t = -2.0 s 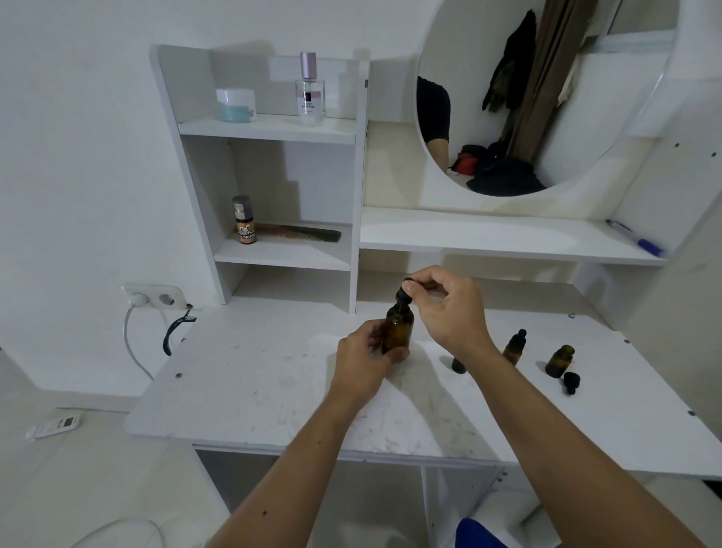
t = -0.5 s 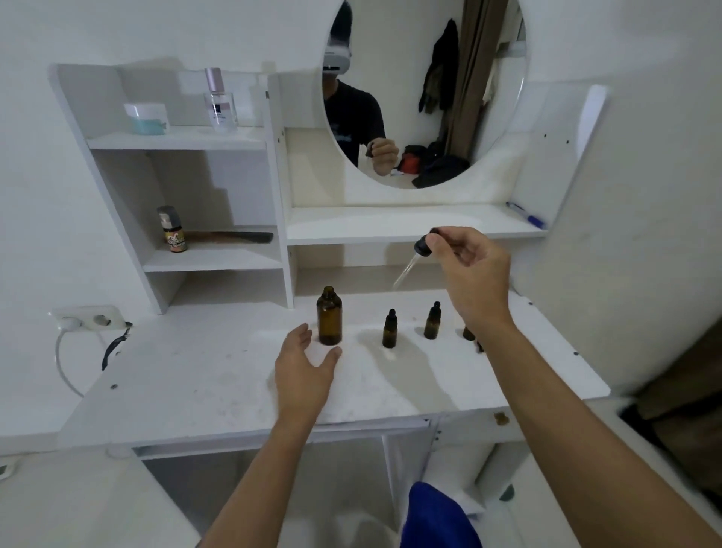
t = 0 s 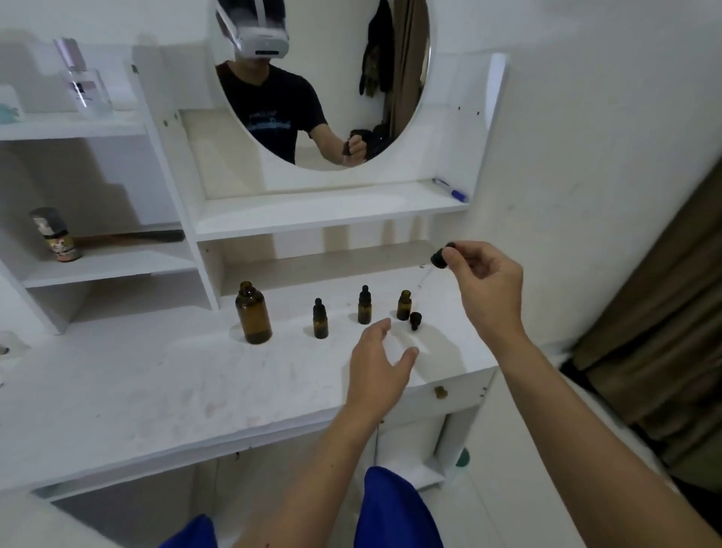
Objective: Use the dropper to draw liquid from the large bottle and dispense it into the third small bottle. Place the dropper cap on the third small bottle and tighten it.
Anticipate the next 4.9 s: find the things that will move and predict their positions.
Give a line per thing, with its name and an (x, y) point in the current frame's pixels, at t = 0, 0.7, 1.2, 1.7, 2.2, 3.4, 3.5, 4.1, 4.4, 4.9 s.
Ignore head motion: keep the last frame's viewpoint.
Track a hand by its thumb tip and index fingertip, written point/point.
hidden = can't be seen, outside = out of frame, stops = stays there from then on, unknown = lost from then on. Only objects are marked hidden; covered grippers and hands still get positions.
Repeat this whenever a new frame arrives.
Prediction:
large black-capped glass dropper: (441, 258) (422, 259) (419, 268) (420, 261) (395, 237) (246, 285) stops
left hand: (414, 346)/(387, 318) (408, 307)/(405, 295) (408, 306)/(406, 293) (410, 307)/(405, 294) (348, 352)/(333, 322) (263, 328)/(247, 310) (263, 328)/(247, 310) (255, 351)/(222, 326) (297, 364)/(277, 343) (394, 345)/(380, 314)
right hand: (448, 253)/(447, 250) (427, 256)/(425, 254) (423, 262)/(421, 265) (425, 255)/(424, 252) (402, 231)/(399, 222) (242, 276)/(239, 271) (244, 275)/(241, 270) (328, 271)/(330, 258) (413, 300)/(417, 289) (421, 321)/(430, 314)

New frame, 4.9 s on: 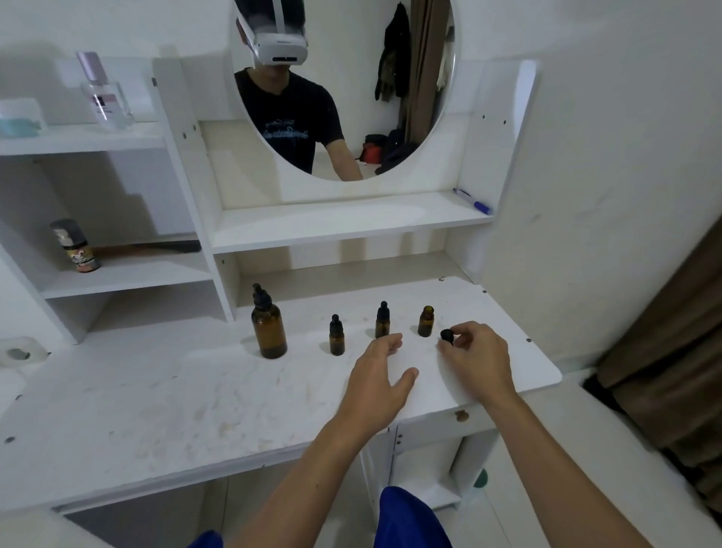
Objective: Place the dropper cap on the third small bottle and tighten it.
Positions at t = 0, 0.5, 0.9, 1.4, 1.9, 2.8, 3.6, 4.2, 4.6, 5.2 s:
small black dropper cap: (448, 336) (472, 312) (460, 296) (435, 300) (431, 309) stops
left hand: (414, 366)/(398, 332) (430, 335)/(417, 308) (426, 326)/(425, 312) stops
right hand: (442, 339)/(451, 332) (470, 319)/(470, 305) (462, 305)/(455, 289) (437, 305)/(433, 294) (432, 315)/(427, 297) (432, 318)/(438, 308) (435, 317)/(434, 309) (436, 319)/(437, 312) (440, 315)/(431, 303) (433, 316)/(434, 309)

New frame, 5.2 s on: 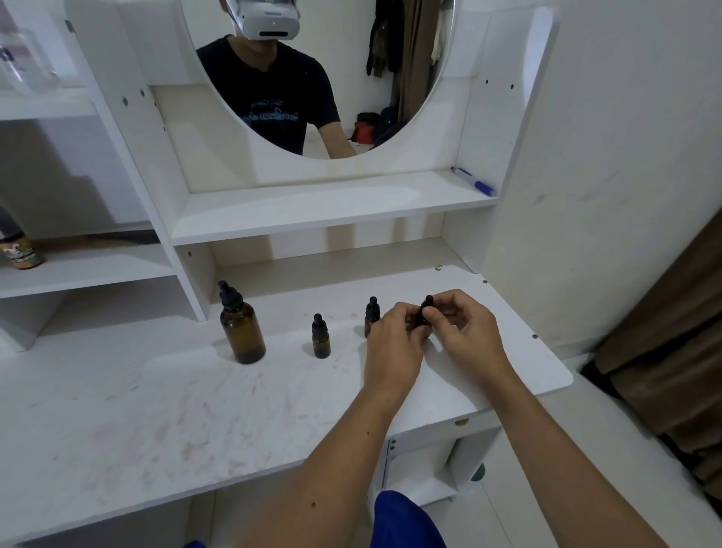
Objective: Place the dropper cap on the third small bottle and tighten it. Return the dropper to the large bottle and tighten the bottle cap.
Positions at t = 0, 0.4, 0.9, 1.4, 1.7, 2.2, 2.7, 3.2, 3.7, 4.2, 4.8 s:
left hand: (421, 323)/(420, 313) (421, 324)/(414, 304) (332, 417)/(322, 377) (249, 365)/(220, 328) (243, 352)/(232, 325) (247, 349)/(233, 325) (245, 349)/(232, 324) (247, 347)/(232, 324) stops
right hand: (429, 312)/(430, 304) (424, 317)/(427, 297) (402, 296)/(416, 269) (231, 303)/(221, 274) (229, 299)/(232, 286) (244, 294)/(226, 287) (222, 307)/(224, 276) (229, 306)/(235, 291) (234, 308)/(233, 289) (238, 301)/(231, 278) (233, 302)/(239, 296)

